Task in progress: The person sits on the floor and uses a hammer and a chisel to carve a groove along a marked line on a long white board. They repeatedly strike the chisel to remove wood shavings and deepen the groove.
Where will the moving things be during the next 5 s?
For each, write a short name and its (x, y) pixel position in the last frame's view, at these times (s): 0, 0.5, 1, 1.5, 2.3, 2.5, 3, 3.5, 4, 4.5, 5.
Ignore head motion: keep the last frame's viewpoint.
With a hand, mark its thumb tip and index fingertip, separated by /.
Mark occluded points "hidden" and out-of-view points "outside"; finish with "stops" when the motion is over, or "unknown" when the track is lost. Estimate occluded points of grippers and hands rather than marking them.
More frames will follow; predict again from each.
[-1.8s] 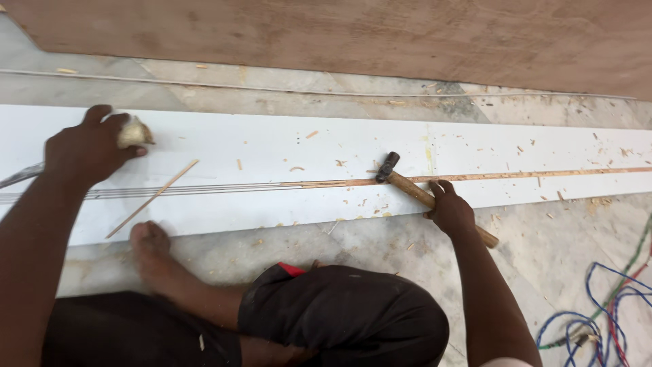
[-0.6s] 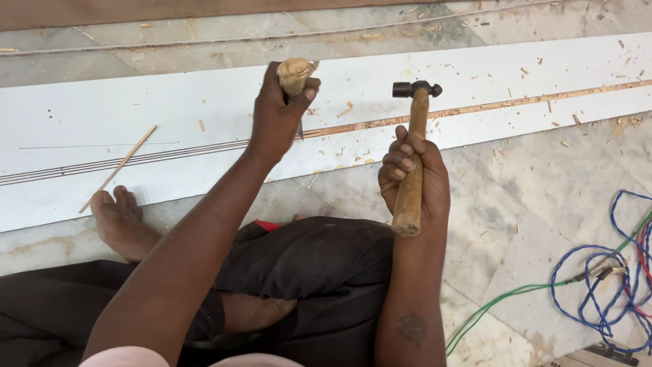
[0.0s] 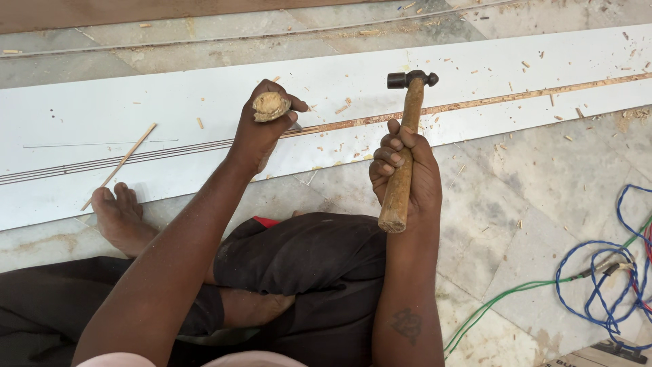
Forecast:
ball-peen hammer with wooden handle: (406, 140) (403, 139) (400, 139) (386, 128) (409, 110) (421, 111) (401, 121) (370, 131) (511, 90) (411, 114) (365, 116)
chisel with worn wooden handle: (277, 112) (284, 118) (292, 117) (289, 118) (299, 104) (303, 112) (312, 97) (314, 96) (308, 94) (308, 96) (260, 101)
left hand: (297, 118)/(286, 101) (304, 126)/(299, 109) (306, 125)/(304, 110) (307, 130)/(302, 112) (310, 111)/(311, 96) (314, 123)/(314, 107) (320, 105)/(320, 87) (317, 104)/(323, 73) (313, 99)/(317, 88) (314, 104)/(319, 89) (270, 106)/(258, 95)
right hand: (408, 127)/(394, 124) (403, 128)/(392, 123) (397, 130)/(386, 123) (376, 134)/(366, 117) (390, 146)/(392, 116) (401, 147)/(403, 116) (393, 167)/(390, 138) (385, 189)/(390, 162) (469, 176)/(492, 156) (407, 171)/(423, 151) (385, 177)/(403, 166)

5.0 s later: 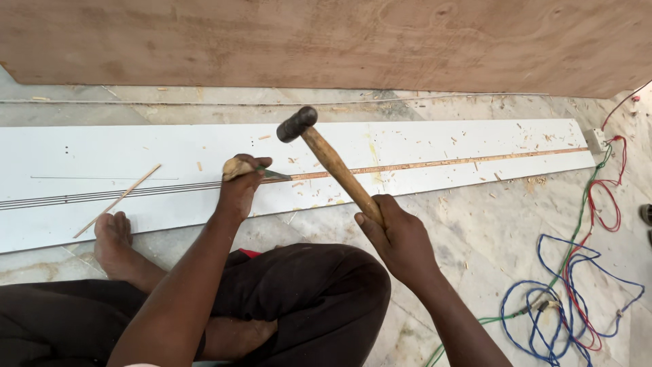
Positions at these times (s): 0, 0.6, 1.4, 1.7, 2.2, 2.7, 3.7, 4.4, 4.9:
ball-peen hammer with wooden handle: (341, 175) (317, 193) (296, 187) (281, 173) (308, 162) (299, 189) (350, 144) (348, 146) (346, 155)
chisel with worn wooden handle: (255, 171) (265, 175) (257, 180) (261, 181) (276, 179) (267, 181) (265, 174) (268, 173) (284, 170)
left hand: (262, 175)/(254, 166) (281, 180)/(272, 163) (277, 180)/(271, 168) (278, 183)/(273, 166) (287, 183)/(281, 176) (286, 180)/(278, 171) (276, 178)/(273, 172) (278, 174)/(279, 167) (288, 172)/(292, 159)
right hand: (358, 217)/(370, 211) (337, 225)/(350, 209) (316, 210)/(330, 194) (300, 196)/(313, 177) (327, 190)/(345, 183) (318, 213)/(329, 194) (345, 176)/(349, 179) (344, 178)/(347, 179) (353, 192)/(362, 188)

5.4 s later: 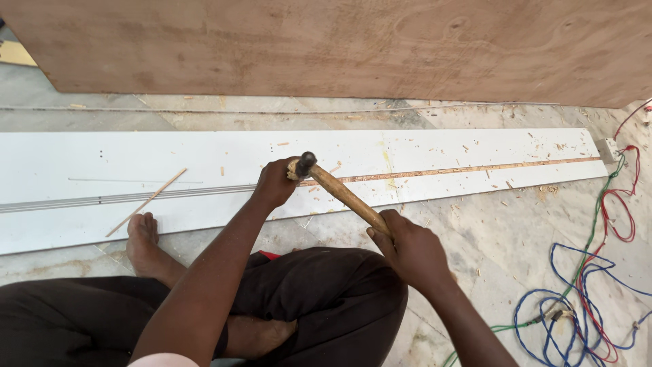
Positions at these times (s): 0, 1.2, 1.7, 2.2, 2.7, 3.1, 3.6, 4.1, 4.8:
ball-peen hammer with wooden handle: (352, 202) (364, 176) (376, 175) (440, 205) (438, 208) (440, 208) (439, 212) (450, 210) (429, 217)
chisel with worn wooden handle: (295, 174) (287, 171) (282, 172) (348, 161) (367, 167) (362, 163) (369, 168) (366, 168) (363, 169)
left hand: (301, 176)/(304, 163) (294, 177)/(299, 168) (297, 176)/(295, 169) (342, 170)/(354, 153) (361, 179)/(375, 173) (363, 170)/(363, 174) (371, 173)/(372, 177) (359, 177)/(369, 177) (356, 180)/(365, 179)
right hand: (368, 230)/(379, 220) (374, 216)/(387, 204) (378, 206)/(388, 206) (431, 223)/(423, 234) (432, 222)/(423, 232) (433, 223)/(425, 232) (434, 227)/(424, 236) (442, 225)/(434, 238) (425, 226)/(421, 240)

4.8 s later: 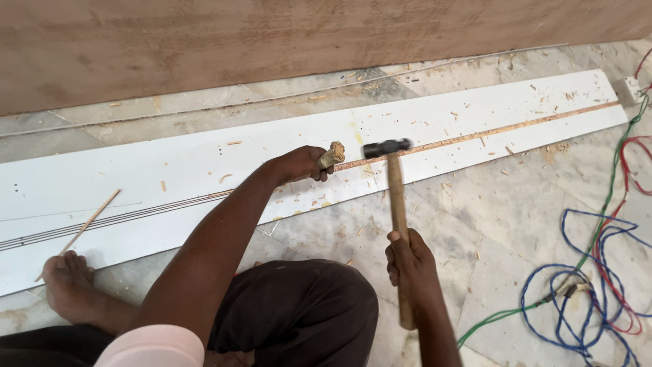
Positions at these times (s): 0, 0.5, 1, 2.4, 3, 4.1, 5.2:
ball-peen hammer with wooden handle: (399, 219) (384, 225) (381, 231) (345, 228) (346, 223) (346, 223) (340, 217)
chisel with worn wooden handle: (325, 161) (326, 170) (323, 173) (189, 192) (204, 187) (202, 192) (209, 183)
left hand: (318, 175)/(329, 172) (323, 177)/(329, 180) (322, 180)/(325, 183) (204, 194)/(202, 185) (212, 189)/(207, 174) (212, 192)/(209, 182) (217, 185)/(211, 174)
right hand: (393, 231)/(391, 247) (379, 238)/(376, 248) (370, 244)/(371, 252) (344, 246)/(352, 253) (344, 244)/(355, 247) (345, 245)/(357, 251) (340, 239)/(353, 245)

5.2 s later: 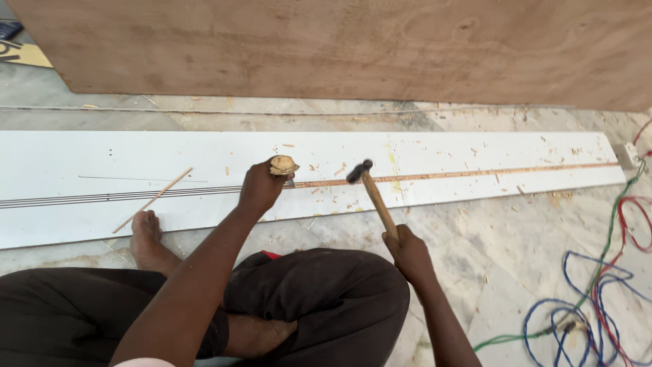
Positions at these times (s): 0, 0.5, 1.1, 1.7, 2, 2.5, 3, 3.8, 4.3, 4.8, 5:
ball-peen hammer with wooden handle: (385, 216) (341, 198) (360, 183) (324, 190) (349, 193) (401, 171) (423, 181) (440, 214) (454, 217) (431, 214) (426, 220)
chisel with worn wooden handle: (285, 171) (281, 172) (281, 173) (274, 175) (256, 176) (326, 152) (358, 167) (363, 173) (362, 171) (360, 171) (354, 175)
left hand: (292, 173)/(287, 165) (289, 175)/(287, 165) (284, 175)/(282, 165) (278, 178)/(276, 173) (259, 175)/(258, 173) (331, 166)/(330, 157) (355, 176)/(355, 171) (354, 182)/(357, 176) (353, 178)/(357, 171) (350, 179)/(354, 171) (346, 181)/(353, 172)
right hand: (384, 234)/(393, 242) (354, 225)/(366, 220) (370, 216)/(384, 209) (343, 222)/(355, 209) (357, 216)/(372, 212) (395, 175)/(385, 183) (416, 186)/(404, 191) (433, 228)/(427, 232) (444, 229)/(438, 234) (420, 232)/(418, 235) (419, 236)/(416, 242)

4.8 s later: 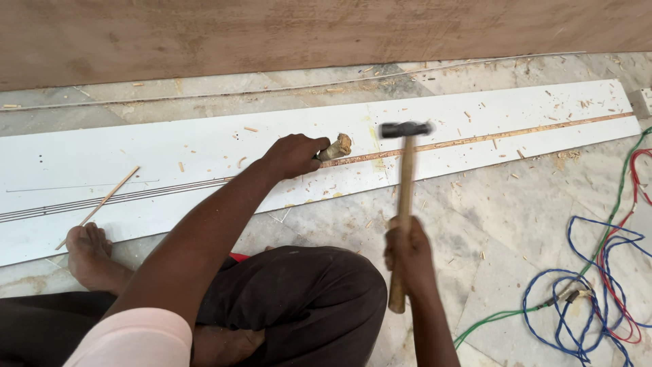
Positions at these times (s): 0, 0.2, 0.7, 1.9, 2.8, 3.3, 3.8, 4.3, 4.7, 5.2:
ball-peen hammer with wooden handle: (404, 204) (399, 211) (406, 212) (310, 192) (304, 192) (300, 190) (292, 163) (270, 181) (289, 189) (280, 194)
chisel with worn wooden handle: (326, 154) (320, 159) (297, 140) (212, 160) (219, 162) (213, 165) (219, 161) (220, 159) (216, 163) (207, 160)
left hand: (315, 165)/(320, 154) (310, 167)/(318, 155) (292, 155)/(292, 141) (227, 168)/(222, 161) (232, 169)/(226, 164) (227, 169)/(219, 170) (231, 169)/(219, 168) (232, 166)/(220, 167) (228, 164)/(214, 164) (215, 166)/(212, 164)
right hand: (392, 226)/(391, 228) (391, 230)/(389, 236) (395, 228)/(390, 236) (299, 192)/(299, 202) (292, 191)/(293, 201) (289, 192)/(291, 202) (297, 210)/(313, 194) (297, 235)/(314, 211) (299, 224)/(316, 213) (292, 228)/(312, 219)

